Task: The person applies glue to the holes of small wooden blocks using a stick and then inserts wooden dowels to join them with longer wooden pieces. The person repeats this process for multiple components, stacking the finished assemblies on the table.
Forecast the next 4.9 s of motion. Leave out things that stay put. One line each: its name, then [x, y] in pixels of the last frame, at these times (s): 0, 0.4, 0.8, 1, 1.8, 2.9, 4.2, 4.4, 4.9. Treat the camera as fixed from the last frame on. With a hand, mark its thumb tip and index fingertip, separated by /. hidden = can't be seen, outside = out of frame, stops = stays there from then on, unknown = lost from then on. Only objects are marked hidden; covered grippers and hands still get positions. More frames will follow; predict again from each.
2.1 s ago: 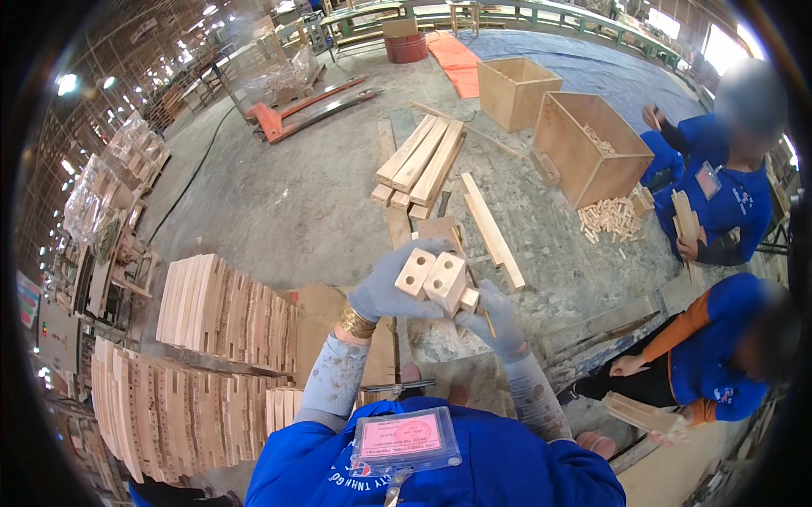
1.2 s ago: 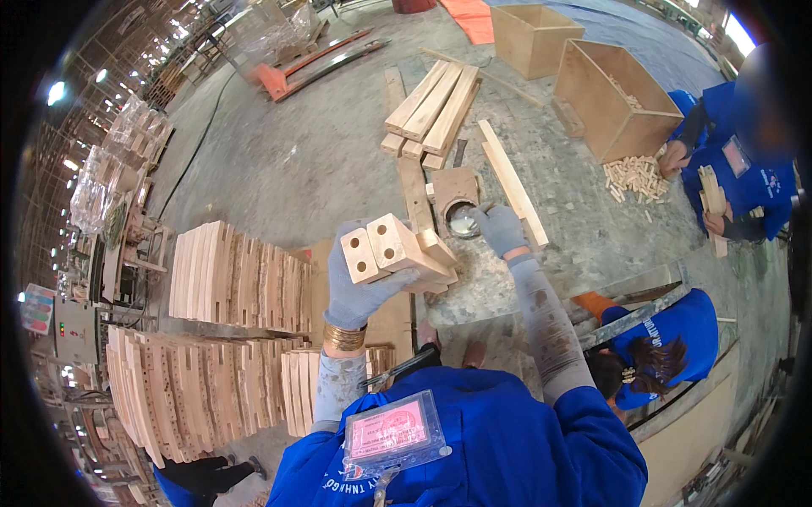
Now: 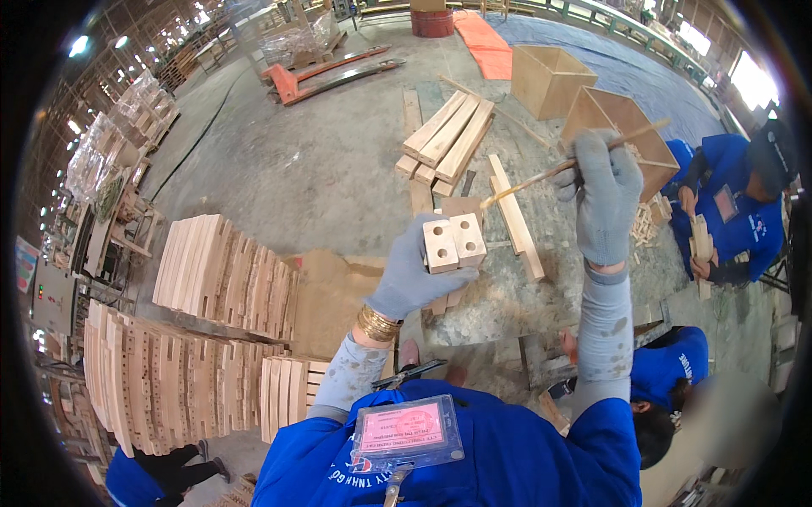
long thin glue stick: [574, 162] [504, 128] [483, 122] [515, 114] [514, 151] [484, 140] [484, 230] [486, 229] [517, 248]
pair of drilled wooden pieces: [453, 247] [461, 242] [462, 241] [463, 240] [462, 242] [464, 244] [427, 256] stops
left hand: [473, 277]/[453, 226] [481, 269]/[459, 221] [482, 263]/[459, 220] [483, 265]/[460, 222] [481, 270]/[461, 221] [482, 271]/[463, 222] [449, 281]/[422, 231] [450, 279]/[421, 235] [450, 275]/[421, 228]
right hand: [580, 141]/[568, 152] [470, 146]/[495, 153] [455, 149]/[480, 143] [479, 125]/[497, 130] [483, 172]/[496, 173] [451, 159]/[470, 163] [476, 228]/[486, 239] [477, 229]/[485, 241] [522, 241]/[512, 246]

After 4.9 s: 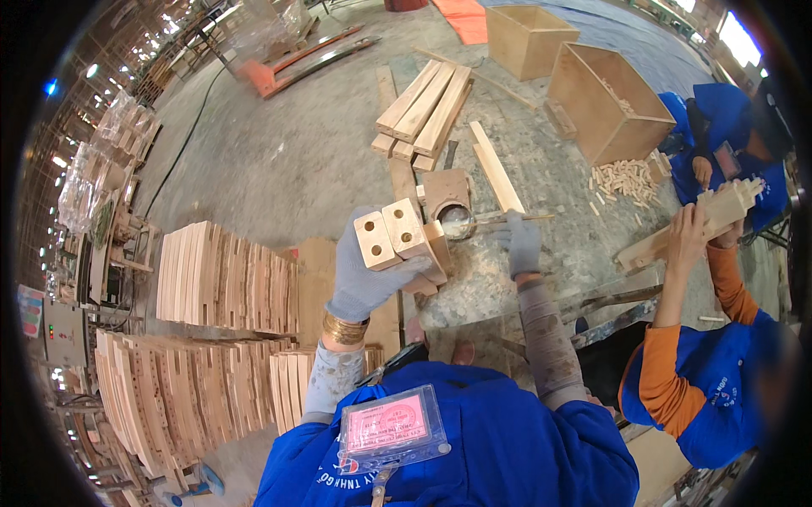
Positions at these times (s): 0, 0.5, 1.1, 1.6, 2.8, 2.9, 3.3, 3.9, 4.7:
long thin glue stick: [507, 219] [510, 120] [415, 148] [513, 89] [396, 122] [431, 97] [534, 185] [468, 230] [419, 190]
pair of drilled wooden pieces: [398, 240] [420, 223] [424, 220] [425, 223] [431, 224] [431, 224] [429, 224] [421, 215] [388, 224]
left hand: [428, 262]/[392, 214] [446, 250]/[416, 199] [447, 246]/[419, 190] [450, 252]/[422, 197] [455, 254]/[423, 201] [455, 255]/[424, 201] [456, 252]/[423, 200] [447, 237]/[409, 201] [404, 295]/[409, 244]
right hand: [513, 212]/[503, 218] [492, 88]/[493, 113] [378, 171]/[401, 166] [483, 65]/[487, 91] [357, 141]/[394, 146] [389, 106]/[416, 128] [531, 201]/[533, 169] [409, 282]/[461, 219] [399, 193]/[421, 146]

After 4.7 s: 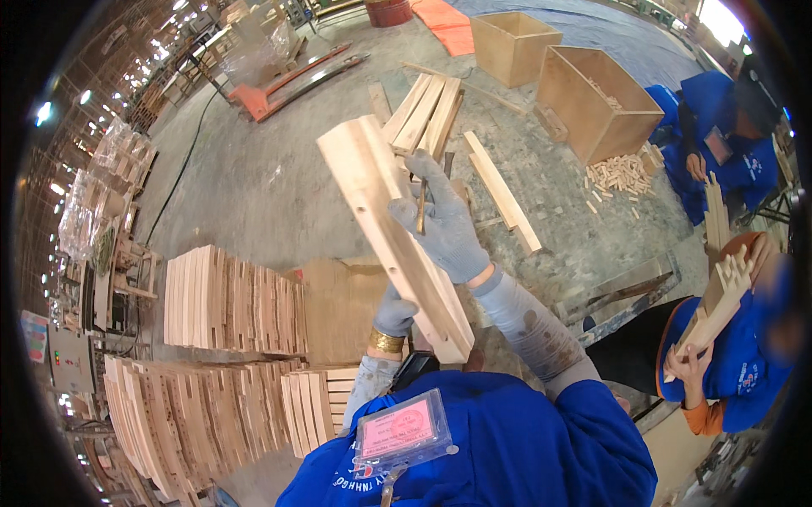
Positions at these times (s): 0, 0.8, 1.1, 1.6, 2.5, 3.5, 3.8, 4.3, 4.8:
long thin glue stick: [421, 203] [493, 235] [490, 255] [501, 228] [497, 242] [490, 262] [500, 260] [478, 232] [504, 243]
pair of drilled wooden pieces: [393, 238] [331, 261] [350, 262] [369, 254] [371, 249] [373, 247] [369, 247] [365, 257] [364, 253]
left hand: [414, 305]/[414, 256] [295, 264]/[324, 233] [309, 257]/[324, 240] [329, 247]/[349, 232] [326, 244]/[346, 227] [325, 241]/[348, 223] [321, 242]/[343, 225] [318, 250]/[341, 234] [320, 247]/[343, 232]
right hand: [403, 207]/[420, 161] [484, 236]/[482, 241] [494, 253]/[486, 254] [518, 228]/[508, 229] [488, 242]/[481, 245] [470, 264]/[471, 259] [493, 256]/[485, 258] [470, 230]/[480, 238] [500, 235]/[490, 242]

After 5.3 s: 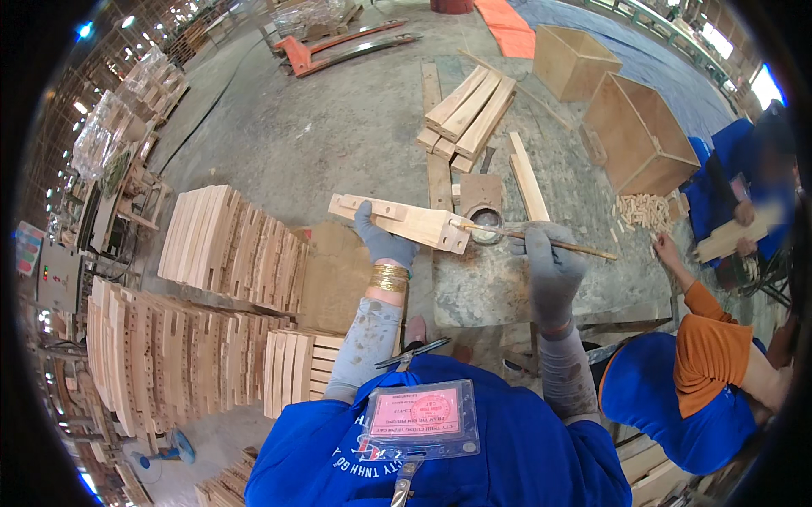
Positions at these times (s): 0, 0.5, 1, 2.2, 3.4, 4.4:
long thin glue stick: [535, 238] [537, 237] [526, 227] [526, 239] [636, 323] hidden
pair of drilled wooden pieces: [402, 222] [403, 222] [400, 221] [396, 220] [535, 200] [605, 206]
drilled wooden piece: [455, 96] [455, 96] [455, 96] [455, 96] [455, 96] [471, 88]
left hand: [363, 204]/[384, 199] [365, 203]/[386, 197] [359, 203]/[381, 196] [358, 203]/[379, 198] [529, 186]/[528, 182] [460, 126]/[435, 108]
right hand: [531, 234]/[525, 232] [532, 229]/[523, 231] [521, 223]/[518, 232] [526, 234]/[514, 234] [635, 314]/[638, 294] [552, 272]/[558, 252]

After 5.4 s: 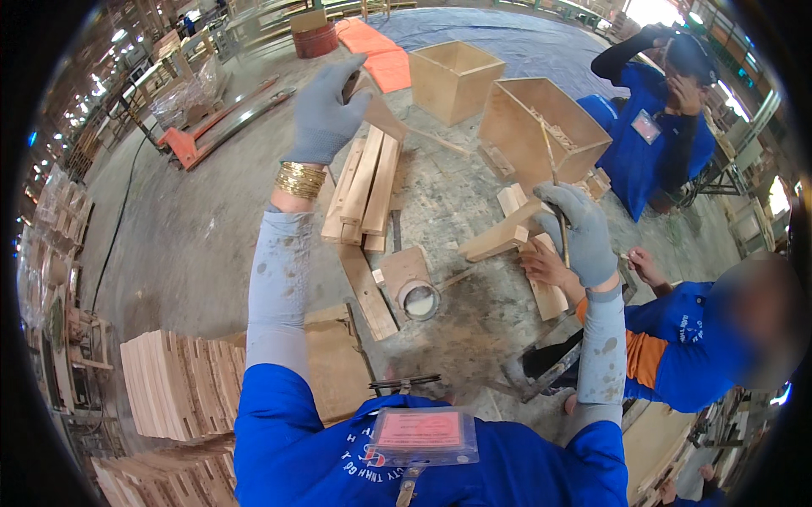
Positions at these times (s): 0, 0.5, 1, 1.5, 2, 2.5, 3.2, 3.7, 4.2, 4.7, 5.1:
long thin glue stick: [556, 190] [571, 214] [564, 216] [630, 309] [479, 312] [453, 298] [471, 282] [541, 311] [485, 317] [517, 292] [425, 328]
drilled wooden piece with side block: [505, 232] [526, 242] [529, 249] [513, 249] [339, 217] [401, 364] [413, 359] [451, 345] stops
drilled wooden piece: [373, 108] [523, 219] [539, 245] [502, 256] [305, 277] [394, 421] [414, 422] [447, 453] stops
left hand: [368, 95]/[364, 60] [522, 206]/[523, 157] [527, 257]/[542, 217] [531, 232]/[524, 176] [255, 260]/[229, 211] [419, 385]/[346, 349] [436, 383]/[386, 346] [469, 367]/[430, 333] stops
right hand: [545, 217]/[545, 192] [540, 229]/[554, 201] [546, 243]/[554, 193] [618, 285]/[610, 261] [471, 315]/[468, 313] [445, 302]/[441, 304] [487, 274]/[480, 282] [491, 345]/[495, 320] [453, 359]/[463, 333] [476, 333]/[485, 317] [415, 369]/[435, 342]

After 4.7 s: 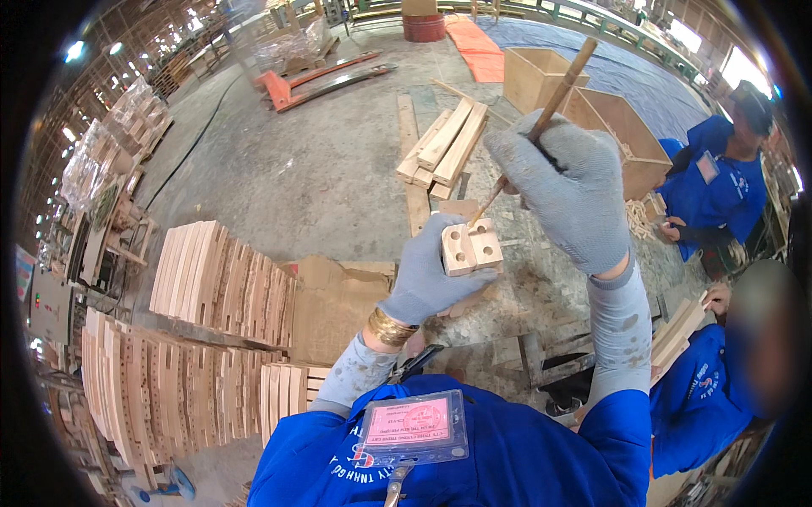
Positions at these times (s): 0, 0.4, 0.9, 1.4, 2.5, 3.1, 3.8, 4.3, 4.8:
long thin glue stick: [533, 133] [466, 154] [500, 141] [504, 214] [580, 167] [520, 171] [547, 164] [480, 166] [564, 154]
drilled wooden piece with side block: [483, 247] [487, 246] [490, 245] [438, 244] [466, 228] [474, 231] stops
drilled wooden piece: [458, 251] [460, 252] [462, 251] [406, 246] [439, 237] [449, 242] stops
left hand: [495, 273]/[468, 228] [497, 272]/[469, 228] [496, 274]/[468, 228] [450, 262]/[414, 222] [478, 258]/[442, 214] [486, 258]/[459, 212] stops
right hand: [500, 147]/[511, 160] [450, 182]/[471, 180] [474, 175]/[484, 167] [494, 218]/[503, 230] [573, 153]/[562, 162] [486, 191]/[496, 187] [507, 175]/[512, 183] [459, 200]/[462, 194] [532, 160]/[520, 161]

